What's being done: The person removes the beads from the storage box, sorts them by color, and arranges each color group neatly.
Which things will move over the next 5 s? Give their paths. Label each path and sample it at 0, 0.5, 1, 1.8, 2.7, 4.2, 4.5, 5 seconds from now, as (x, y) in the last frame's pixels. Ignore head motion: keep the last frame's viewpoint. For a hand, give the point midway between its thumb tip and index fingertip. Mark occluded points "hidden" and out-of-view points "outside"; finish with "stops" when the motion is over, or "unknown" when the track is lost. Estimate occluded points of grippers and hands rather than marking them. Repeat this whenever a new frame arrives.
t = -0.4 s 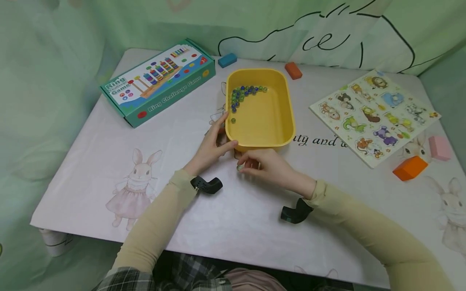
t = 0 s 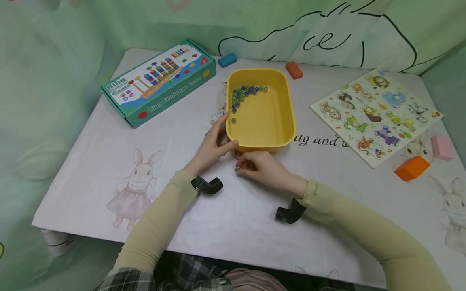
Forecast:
green glass bead: (234, 120) (234, 120) (234, 120) (234, 120) hidden (254, 172) (251, 177) (249, 175)
right hand: (248, 171) (248, 171) (248, 177) (247, 114) (244, 119) (265, 175) (261, 180) (259, 177)

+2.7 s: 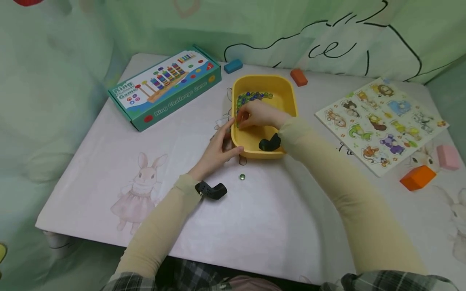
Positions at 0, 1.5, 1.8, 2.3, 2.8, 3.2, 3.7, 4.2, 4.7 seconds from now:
green glass bead: hidden (260, 178) (256, 183) (254, 181) stops
right hand: (249, 125) (271, 181) (266, 185) (264, 183) (262, 182) (261, 182) (261, 182) (268, 190) (269, 137)

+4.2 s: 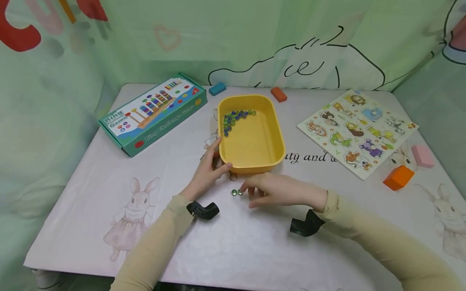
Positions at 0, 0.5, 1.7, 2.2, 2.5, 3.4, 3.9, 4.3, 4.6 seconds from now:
blue glass bead: hidden hidden hidden (235, 133) (241, 138) (234, 203) stops
right hand: (256, 199) (252, 149) (238, 138) (246, 133) (252, 139) (244, 206) stops

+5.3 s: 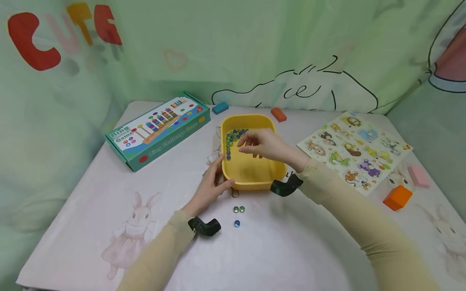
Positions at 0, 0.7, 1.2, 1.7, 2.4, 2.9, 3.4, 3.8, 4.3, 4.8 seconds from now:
blue glass bead: (229, 158) (229, 158) (228, 160) (232, 160) (240, 162) (247, 198) (246, 222) stops
right hand: (250, 151) (242, 154) (239, 158) (240, 157) (252, 163) (259, 199) (256, 224) stops

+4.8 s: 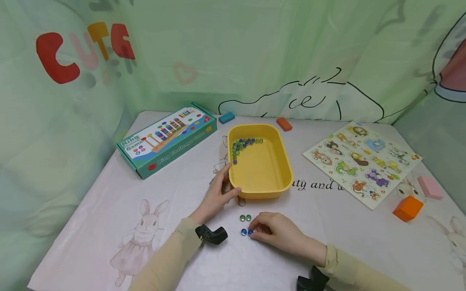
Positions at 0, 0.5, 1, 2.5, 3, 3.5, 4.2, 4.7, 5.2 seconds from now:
blue glass bead: (235, 162) (235, 162) (235, 162) hidden (239, 160) (246, 161) (255, 212) (258, 228) (255, 229)
right hand: (261, 233) (260, 234) (260, 230) (245, 163) (249, 161) (256, 161) (266, 214) (267, 230) (266, 231)

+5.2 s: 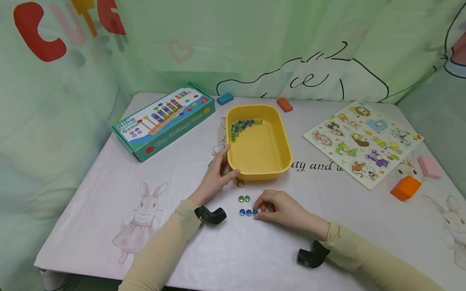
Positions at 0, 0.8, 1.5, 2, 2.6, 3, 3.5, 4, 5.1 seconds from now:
green glass bead: hidden hidden hidden hidden hidden hidden (240, 150) (247, 153) (254, 197)
right hand: (265, 214) (264, 214) (266, 188) (256, 142) (250, 139) (244, 142) (249, 147) (258, 153) (264, 200)

